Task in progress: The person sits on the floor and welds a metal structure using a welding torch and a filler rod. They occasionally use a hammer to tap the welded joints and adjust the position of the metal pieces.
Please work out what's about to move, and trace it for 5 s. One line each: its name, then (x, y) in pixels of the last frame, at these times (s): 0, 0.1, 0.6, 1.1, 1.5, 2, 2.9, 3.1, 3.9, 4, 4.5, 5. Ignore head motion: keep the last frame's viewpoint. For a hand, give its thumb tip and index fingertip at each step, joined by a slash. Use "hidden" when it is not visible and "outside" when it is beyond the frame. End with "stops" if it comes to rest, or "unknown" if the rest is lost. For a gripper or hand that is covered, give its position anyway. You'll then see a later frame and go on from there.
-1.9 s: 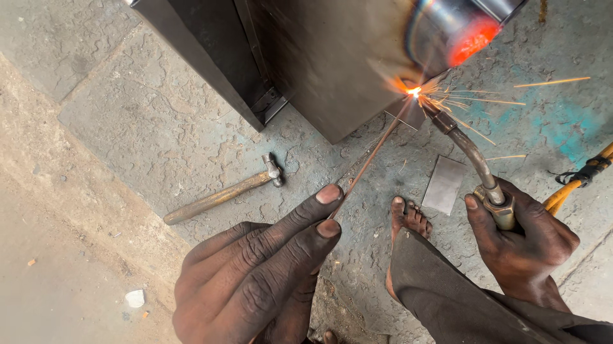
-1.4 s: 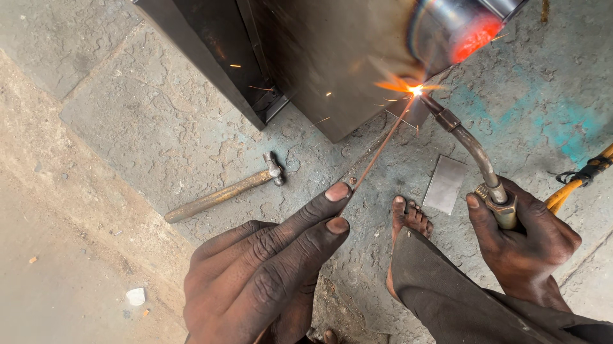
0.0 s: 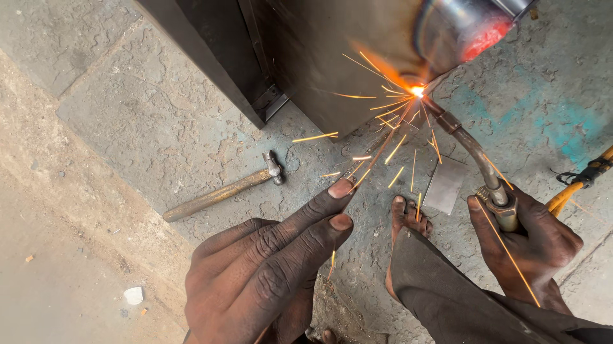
gas welding torch: (490, 178) (492, 178) (491, 178) (487, 179) (484, 176) (481, 175) (483, 176) (484, 175) (478, 176) stops
thin copper filler rod: (349, 195) (352, 192) (359, 191) (362, 189) (364, 182) (360, 183) (363, 180) (364, 179) (353, 181) (353, 182) (358, 183) (358, 181)
left hand: (340, 240)/(341, 218) (336, 240)/(340, 217) (336, 235)/(346, 215) (338, 227)/(348, 209) (346, 220)/(354, 198) (345, 219)/(352, 203) (348, 216)/(357, 193) (349, 218)/(358, 195) (339, 215)/(349, 193) (340, 216)/(349, 194) (339, 224)/(354, 198) (332, 225)/(353, 197)

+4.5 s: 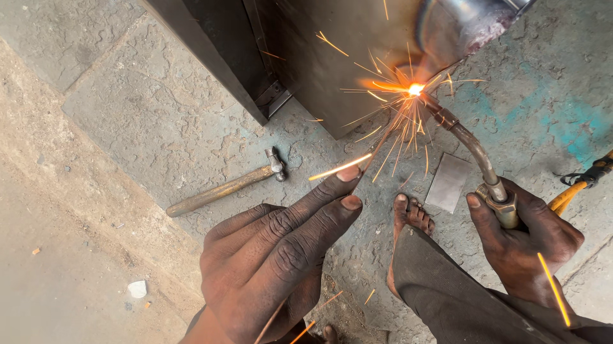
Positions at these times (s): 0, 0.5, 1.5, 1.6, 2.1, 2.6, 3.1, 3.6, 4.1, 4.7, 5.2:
gas welding torch: (489, 175) (489, 177) (481, 178) (483, 177) (481, 179) (481, 177) (481, 174) (484, 181) (488, 179) (481, 184) (492, 179)
thin copper filler rod: (356, 183) (358, 181) (350, 183) (352, 182) (351, 181) (344, 184) (266, 219) (217, 218) (172, 201) (175, 194) (182, 193)
left hand: (337, 225)/(351, 199) (329, 225)/(350, 198) (326, 227)/(348, 199) (327, 226)/(349, 200) (329, 224)/(351, 198) (336, 223)/(335, 203) (282, 214)/(285, 190) (244, 211)/(258, 186) (144, 234)/(167, 198) (158, 203)/(175, 184) (170, 196)/(189, 181)

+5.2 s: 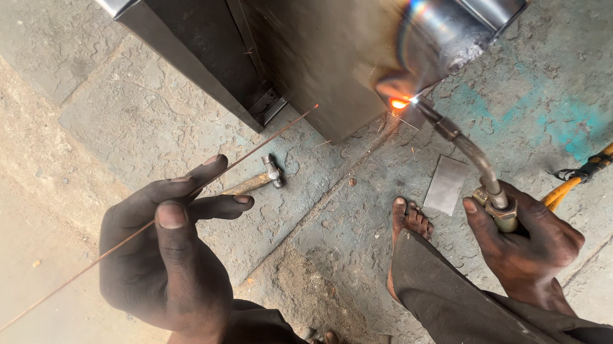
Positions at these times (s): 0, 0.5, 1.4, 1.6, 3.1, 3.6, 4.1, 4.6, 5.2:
gas welding torch: (489, 179) (486, 184) (488, 185) (525, 180) hidden hidden hidden hidden outside
thin copper filler rod: (182, 201) (165, 214) (160, 213) (143, 210) (508, 267) stops
wooden-handled ball-peen hammer: (233, 191) (233, 191) (233, 191) (233, 191) (233, 191) (224, 191) (249, 220) (346, 190) (463, 169)
left hand: (162, 205)/(183, 190) (171, 196)/(190, 180) (163, 192)/(187, 178) (153, 188)/(173, 171) (294, 181)/(301, 188) (234, 212)/(214, 206) (253, 207)/(240, 214) (378, 180)/(324, 167) (487, 149)/(409, 146)
right hand: (472, 206)/(498, 186) (470, 209)/(499, 188) (470, 209)/(498, 188) (504, 208)/(521, 189) unknown

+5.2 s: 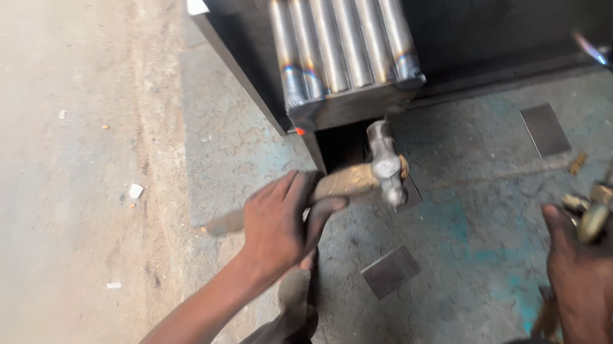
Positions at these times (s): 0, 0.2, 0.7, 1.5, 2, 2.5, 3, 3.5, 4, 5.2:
gas welding torch: (601, 191) (604, 215) outside (598, 162) (598, 156) (609, 156) outside (611, 183) hidden (513, 151)
thin copper filler rod: (284, 212) (284, 212) (284, 212) (284, 212) (284, 212) (284, 212) (284, 212) (284, 212) (284, 212) (44, 182)
wooden-handled ball-peen hammer: (314, 192) (230, 141) (349, 139) (317, 141) (320, 243) (293, 191) (299, 177) (270, 292) (305, 271) (305, 271)
left hand: (343, 199)/(316, 179) (265, 180)/(252, 170) (456, 67)/(353, 122) (364, 147)/(310, 165) (385, 286)/(329, 225) (344, 215)/(301, 189) (361, 205)/(326, 172) (323, 263)/(311, 254) (305, 194)/(301, 212) outside
right hand: (552, 217)/(572, 228) (566, 223)/(574, 231) (568, 211)/(573, 217) (558, 201)/(562, 204) (553, 200)/(557, 207) (560, 202)/(564, 210) (564, 210)/(579, 212) (552, 220)/(570, 219) outside (517, 199)/(523, 188)

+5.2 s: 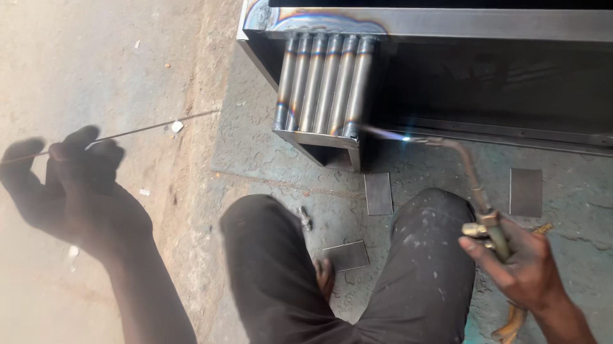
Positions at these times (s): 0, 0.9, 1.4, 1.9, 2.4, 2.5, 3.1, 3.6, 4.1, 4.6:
gas welding torch: (480, 199) (460, 198) (446, 196) (457, 212) (452, 218) (454, 221) (535, 211) (534, 212) (536, 213) (513, 215)
thin copper filler rod: (101, 140) (213, 118) (166, 165) hidden hidden hidden hidden hidden hidden hidden
wooden-handled ball-peen hammer: (303, 222) (303, 222) (303, 222) (273, 248) (237, 281) (214, 265) (296, 208) (302, 199) (295, 208) (257, 302)
left hand: (74, 154)/(66, 153) (322, 145)/(312, 131) (202, 160)/(187, 159) (247, 246)/(249, 245) (249, 247)/(244, 250) (222, 251)/(220, 256) (311, 214)/(296, 189) (315, 214)/(300, 187) (303, 223)/(286, 201) (254, 282)/(248, 284)
right hand: (462, 240)/(475, 233) (455, 249)/(469, 229) (440, 242)/(456, 231) (448, 258)/(467, 237) (438, 266)/(461, 251) (440, 266)/(463, 256) (488, 251)/(511, 252) (487, 249)/(511, 249) (493, 252)/(512, 252) (476, 246)/(494, 246)

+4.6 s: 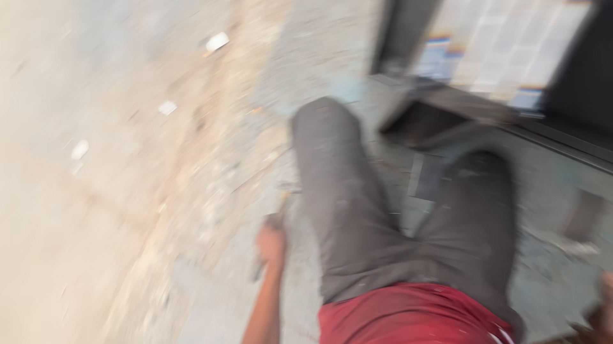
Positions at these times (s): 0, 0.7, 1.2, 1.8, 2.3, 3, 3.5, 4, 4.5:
gas welding torch: outside (594, 228) (570, 209) (552, 198) (553, 198) (551, 200) (549, 200) stops
thin copper filler rod: hidden (217, 172) (215, 138) (559, 24) (576, 36) (581, 39) (600, 26) (605, 18) (601, 18)
left hand: (278, 211)/(269, 211) (220, 165)/(224, 164) (247, 129)/(252, 129) (595, 56)/(585, 42) (602, 58)/(585, 47) outside/(591, 67) outside/(612, 55) outside outside
right hand: (557, 252)/(572, 257) (544, 264)/(566, 266) (539, 248)/(562, 234) (532, 243)/(551, 219) (534, 242)/(552, 222) (540, 238)/(550, 238) stops

